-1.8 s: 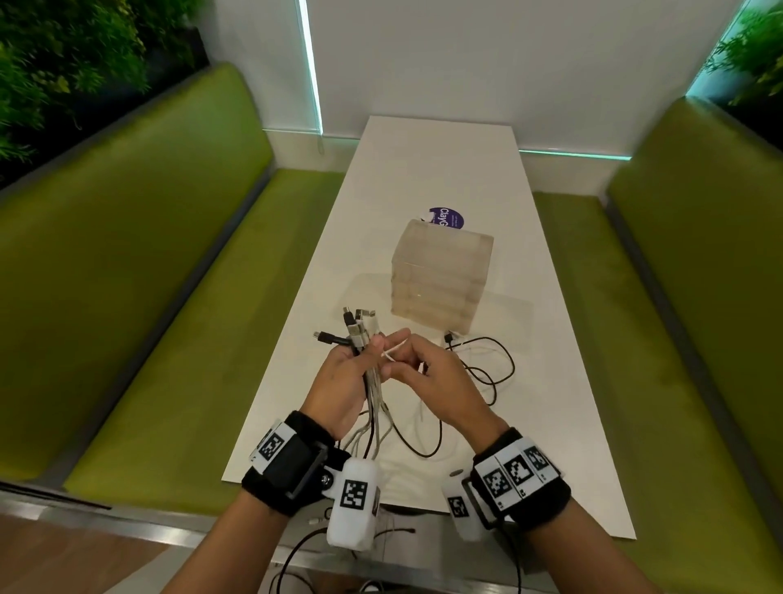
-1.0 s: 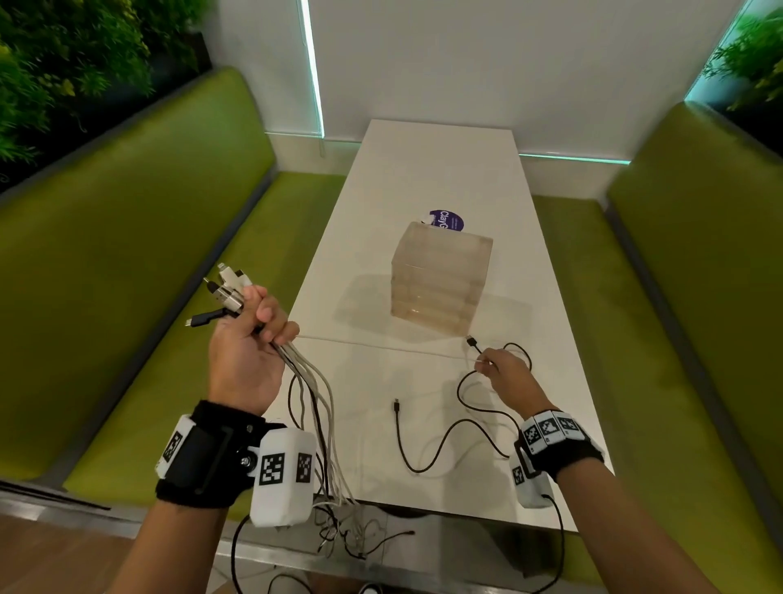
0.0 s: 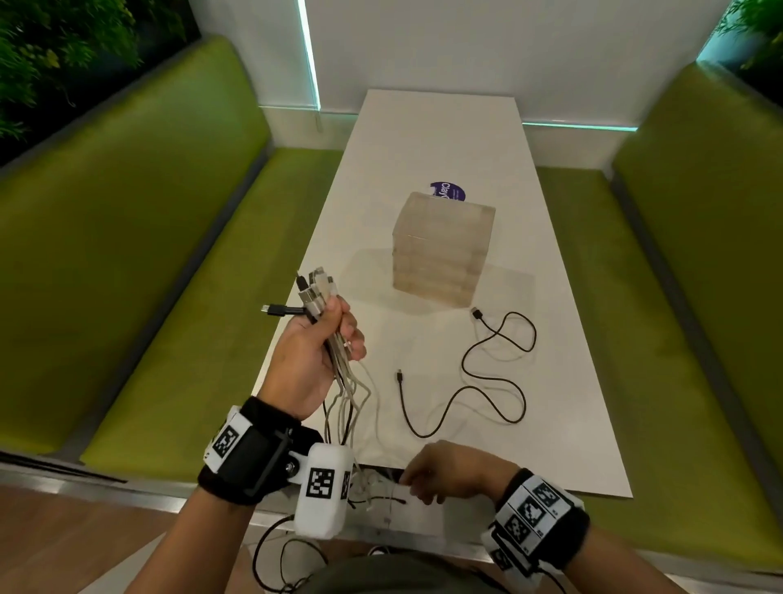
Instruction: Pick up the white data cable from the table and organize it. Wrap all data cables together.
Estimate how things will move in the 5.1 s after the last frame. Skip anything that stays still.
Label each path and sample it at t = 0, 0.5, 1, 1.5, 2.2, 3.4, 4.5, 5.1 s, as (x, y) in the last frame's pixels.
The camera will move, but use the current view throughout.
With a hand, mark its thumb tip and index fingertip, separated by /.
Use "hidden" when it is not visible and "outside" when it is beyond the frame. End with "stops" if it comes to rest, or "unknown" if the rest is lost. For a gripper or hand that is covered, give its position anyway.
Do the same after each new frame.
bundle of black and white data cables: (333, 340) (350, 362) (370, 365) (338, 352) (288, 343) (314, 346) (368, 380) (367, 330)
black data cable: (480, 391) (494, 389) (468, 362) (438, 336) (380, 345) (348, 367) (438, 443) (418, 431)
left hand: (334, 297)/(344, 313) (364, 326)/(366, 346) (386, 321)/(386, 340) (342, 304)/(355, 323) (291, 292)/(301, 294) (321, 297)/(325, 303) (406, 382)/(404, 381) (367, 281)/(402, 292)
right hand: (417, 487)/(402, 482) (424, 390)/(423, 391) (395, 392)/(386, 388) (461, 342)/(455, 367) (446, 386)/(441, 403) (399, 462)/(391, 477) (440, 398)/(428, 393) (427, 347)/(415, 334)

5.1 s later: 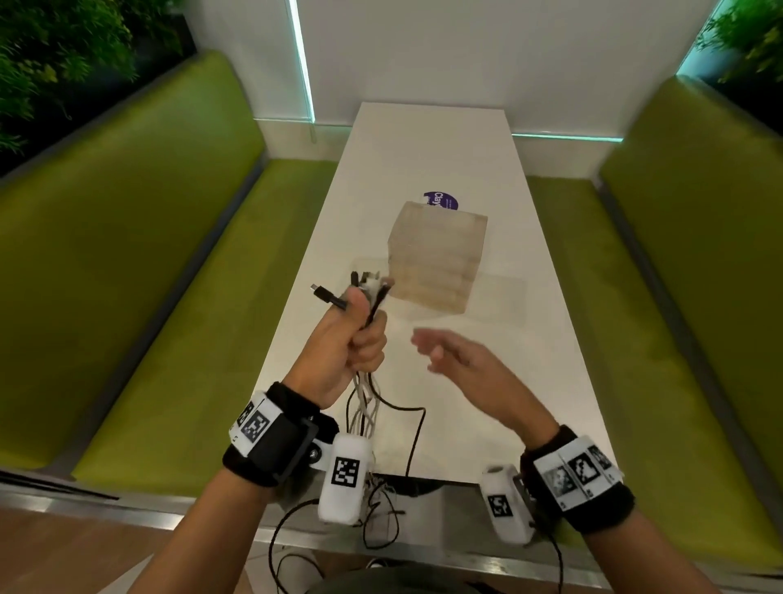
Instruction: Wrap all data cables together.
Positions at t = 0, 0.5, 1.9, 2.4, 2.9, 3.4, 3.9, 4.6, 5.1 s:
bundle of black and white data cables: (365, 337) (416, 200) (396, 206) (437, 161) (462, 158) (422, 176) (427, 209) (434, 221) (487, 164)
left hand: (365, 289)/(398, 300) (378, 78)/(457, 153) (433, 151)/(433, 186) (409, 136)/(475, 184) (463, 158)/(485, 204) (399, 120)/(431, 123) (438, 128)/(444, 111) (447, 114)/(470, 148) (462, 221)/(472, 235)
right hand: (423, 354)/(411, 341) (415, 166)/(415, 169) (440, 188)/(433, 168) (484, 76)/(485, 77) (499, 73)/(493, 75) (418, 180)/(427, 190) (407, 222)/(406, 234) (408, 236)/(416, 263) (458, 156)/(464, 179)

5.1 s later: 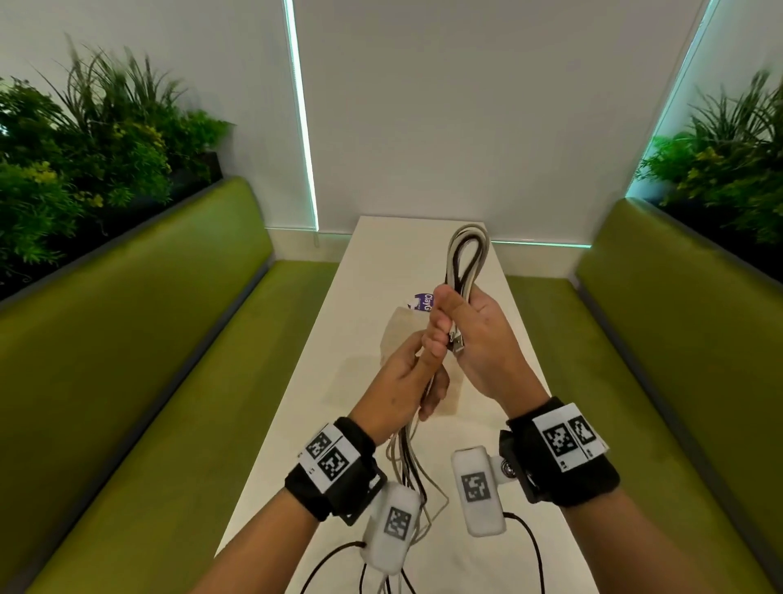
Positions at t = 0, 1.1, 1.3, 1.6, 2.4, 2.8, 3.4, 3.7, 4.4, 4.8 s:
bundle of black and white data cables: (459, 294) (407, 401) (410, 389) (418, 385) (431, 282) (411, 341) (401, 360) (404, 365) (467, 334) (484, 290)
left hand: (440, 340)/(451, 349) (447, 389)/(438, 410) (436, 393)/(434, 406) (432, 395)/(431, 406) (416, 337)/(422, 363) (381, 310)/(402, 315) (426, 334)/(417, 311) (432, 327)/(424, 337) (424, 412)/(433, 454) (427, 379)/(418, 423)
right hand: (434, 287)/(441, 305) (439, 378)/(434, 380) (431, 384)/(425, 371) (423, 404)/(428, 384) (444, 297)/(456, 291) (385, 382)/(399, 366) (385, 399)/(390, 413) (377, 396)/(397, 426) (442, 323)/(441, 340) (448, 295)/(446, 306)

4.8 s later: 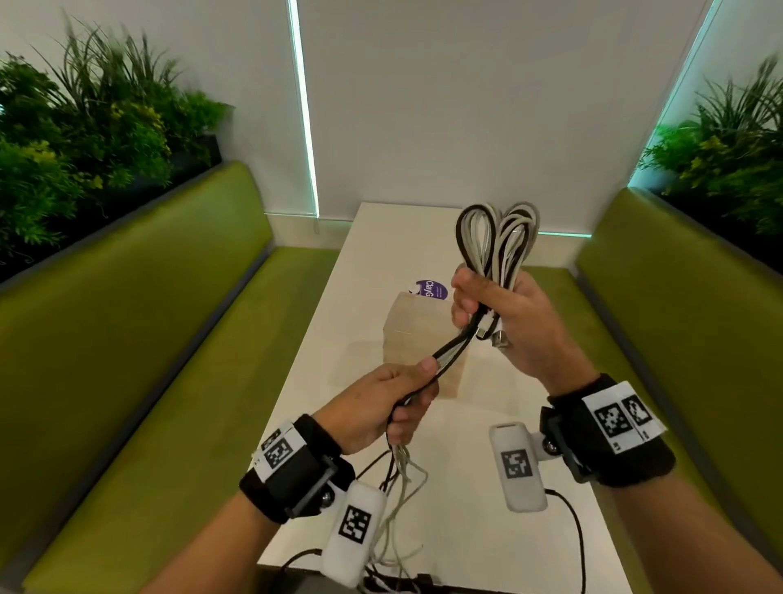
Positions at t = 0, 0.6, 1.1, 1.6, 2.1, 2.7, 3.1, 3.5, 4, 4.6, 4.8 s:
bundle of black and white data cables: (492, 269) (430, 357) (435, 378) (449, 273) (432, 276) (424, 306) (415, 327) (422, 332) (464, 290) (444, 330) (444, 332)
left hand: (435, 357)/(426, 399) (381, 280)/(456, 380) (455, 390)/(454, 404) (438, 359)/(434, 369) (377, 268)/(408, 274) (403, 269)/(424, 270) (443, 307)/(437, 292) (454, 310)/(437, 283) (442, 374)/(444, 381) (407, 342)/(414, 378) (418, 334)/(426, 368)
right hand: (456, 274)/(454, 286) (449, 375)/(442, 357) (438, 413)/(437, 389) (462, 285)/(469, 274) (419, 298)/(433, 308) (400, 336)/(400, 336) (388, 367)/(384, 340) (397, 372)/(392, 358) (432, 306)/(436, 318) (445, 372)/(457, 358) (434, 384)/(440, 366)

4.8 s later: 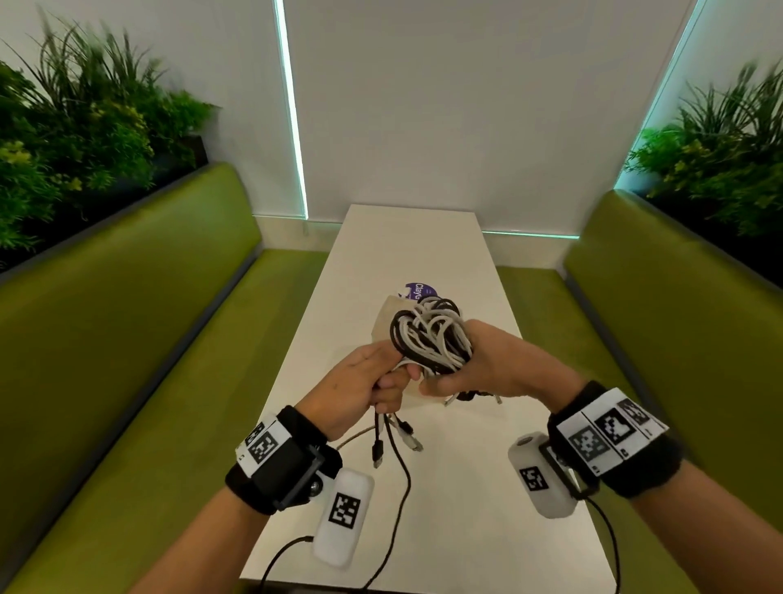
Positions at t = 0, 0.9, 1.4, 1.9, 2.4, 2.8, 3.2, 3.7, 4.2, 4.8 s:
bundle of black and white data cables: (431, 339) (418, 391) (430, 352) (414, 334) (402, 351) (403, 352) (409, 347) (456, 310) (413, 336) (409, 351)
left hand: (405, 342)/(412, 377) (445, 406)/(442, 411) (433, 393)/(431, 401) (376, 331)/(399, 333) (351, 319)/(398, 317) (431, 343)/(408, 320) (429, 342)/(418, 323) (408, 395)/(416, 404) (365, 307)/(410, 315) (395, 309)/(415, 314)
right hand: (420, 393)/(426, 374) (430, 399)/(431, 380) (445, 355)/(444, 338) (407, 364)/(406, 348) (384, 383)/(389, 380) (387, 385)/(391, 372) (394, 379)/(392, 364) (429, 339)/(436, 329) (403, 360)/(407, 339) (385, 382)/(390, 357)

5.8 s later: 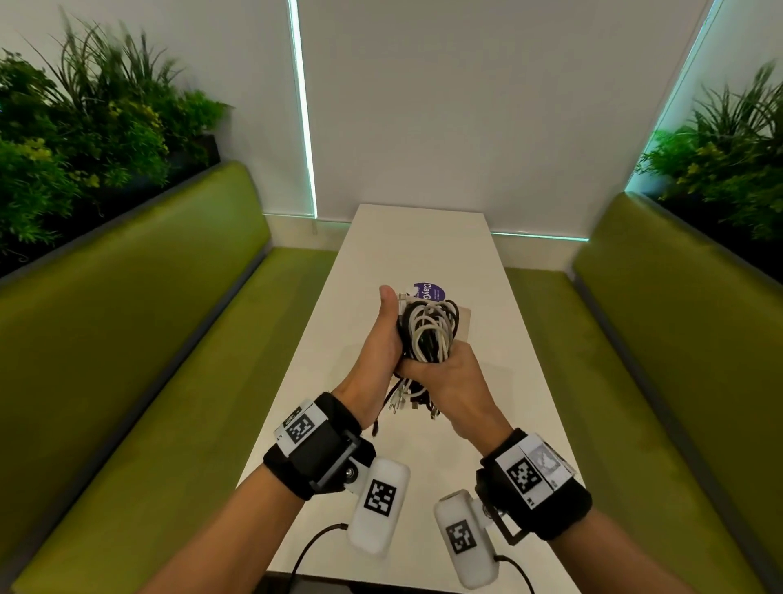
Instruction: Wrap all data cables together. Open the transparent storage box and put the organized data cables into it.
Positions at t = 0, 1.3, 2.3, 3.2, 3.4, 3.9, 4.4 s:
bundle of black and white data cables: (425, 345) (382, 355) (357, 386) (359, 416) (359, 418) (361, 420) (350, 421)
transparent storage box with drawers: (453, 331) (453, 331) (415, 372) (414, 401) stops
clear drawer with yellow handle: hidden hidden (396, 428) (410, 462) (411, 462) (408, 496) (397, 516)
left hand: (391, 289)/(444, 303) (409, 339)/(389, 312) (377, 370)/(366, 347) (392, 405)/(370, 386) (392, 405)/(367, 384) (390, 407)/(369, 389) (376, 399)/(355, 377)
right hand: (399, 366)/(400, 356) (372, 396)/(361, 346) (403, 403)/(420, 377) (416, 499)/(403, 464) (409, 498)/(401, 458) (407, 544)/(399, 517) (379, 485)/(396, 438)

